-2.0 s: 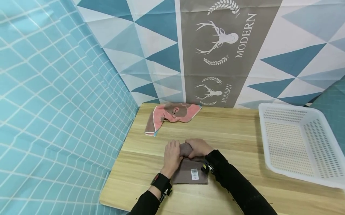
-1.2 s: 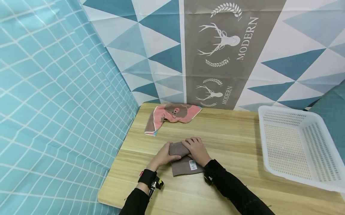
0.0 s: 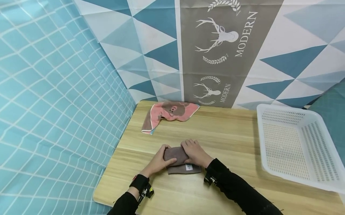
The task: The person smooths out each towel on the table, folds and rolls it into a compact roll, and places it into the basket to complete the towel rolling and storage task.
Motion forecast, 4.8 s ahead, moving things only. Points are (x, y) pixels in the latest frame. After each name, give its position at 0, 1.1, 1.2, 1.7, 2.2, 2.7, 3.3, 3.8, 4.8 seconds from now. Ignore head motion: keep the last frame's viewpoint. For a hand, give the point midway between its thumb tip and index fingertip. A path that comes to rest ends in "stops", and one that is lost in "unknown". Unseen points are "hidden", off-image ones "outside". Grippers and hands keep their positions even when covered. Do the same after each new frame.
brown towel: (179, 158) (206, 152) (211, 149) (242, 140) (283, 140) (309, 146) (308, 158) (301, 164) (279, 170)
left hand: (171, 155) (194, 149) (198, 147) (221, 136) (249, 132) (282, 136) (289, 151) (275, 160) (236, 132)
right hand: (179, 157) (205, 152) (209, 150) (232, 140) (263, 135) (294, 145) (297, 162) (291, 166) (266, 130)

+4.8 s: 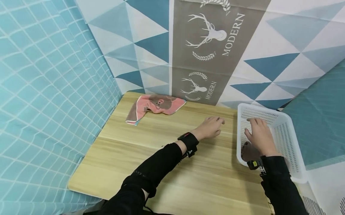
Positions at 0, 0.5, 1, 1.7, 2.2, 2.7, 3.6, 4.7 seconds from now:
pink bear towel: (155, 105) (155, 105) (155, 105) (156, 108) (164, 114) (176, 121) (190, 135) (176, 143)
left hand: (220, 127) (186, 127) (150, 122) (136, 127) (148, 138) (150, 144) (162, 132) (166, 127)
right hand: (246, 125) (216, 124) (194, 123) (167, 126) (153, 125) (152, 131) (158, 132) (166, 134)

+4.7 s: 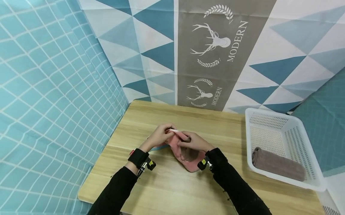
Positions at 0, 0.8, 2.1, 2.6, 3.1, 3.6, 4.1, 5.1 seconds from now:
pink bear towel: (183, 149) (181, 142) (178, 130) (177, 121) (176, 149) (176, 150) (176, 147) (176, 142)
left hand: (173, 133) (153, 140) (132, 114) (128, 119) (127, 157) (132, 157) (131, 140) (144, 138)
right hand: (173, 141) (188, 133) (215, 120) (220, 126) (220, 159) (216, 161) (218, 145) (201, 136)

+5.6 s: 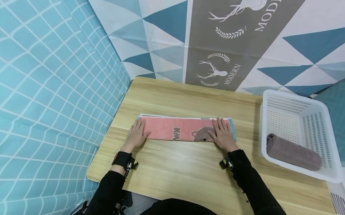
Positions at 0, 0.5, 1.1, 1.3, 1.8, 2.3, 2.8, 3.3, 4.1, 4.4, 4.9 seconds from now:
pink bear towel: (184, 128) (186, 129) (194, 130) (195, 133) (199, 135) (203, 127) (208, 130) stops
left hand: (143, 125) (135, 127) (147, 143) (152, 153) (168, 163) (179, 161) (189, 160) (181, 161) (182, 160) (180, 165) (181, 164)
right hand: (210, 127) (217, 127) (219, 123) (213, 122) (211, 114) (200, 128) (195, 165) (195, 170) (191, 169) (193, 169) (190, 173)

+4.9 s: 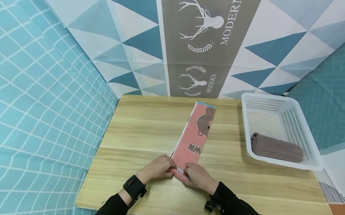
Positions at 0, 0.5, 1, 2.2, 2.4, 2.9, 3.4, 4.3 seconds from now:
left hand: (172, 174) (175, 168) (175, 166) (176, 161) (175, 160) (176, 160) (175, 159) (179, 159)
right hand: (182, 182) (183, 175) (183, 173) (187, 166) (187, 166) (188, 165) (187, 167) (188, 162)

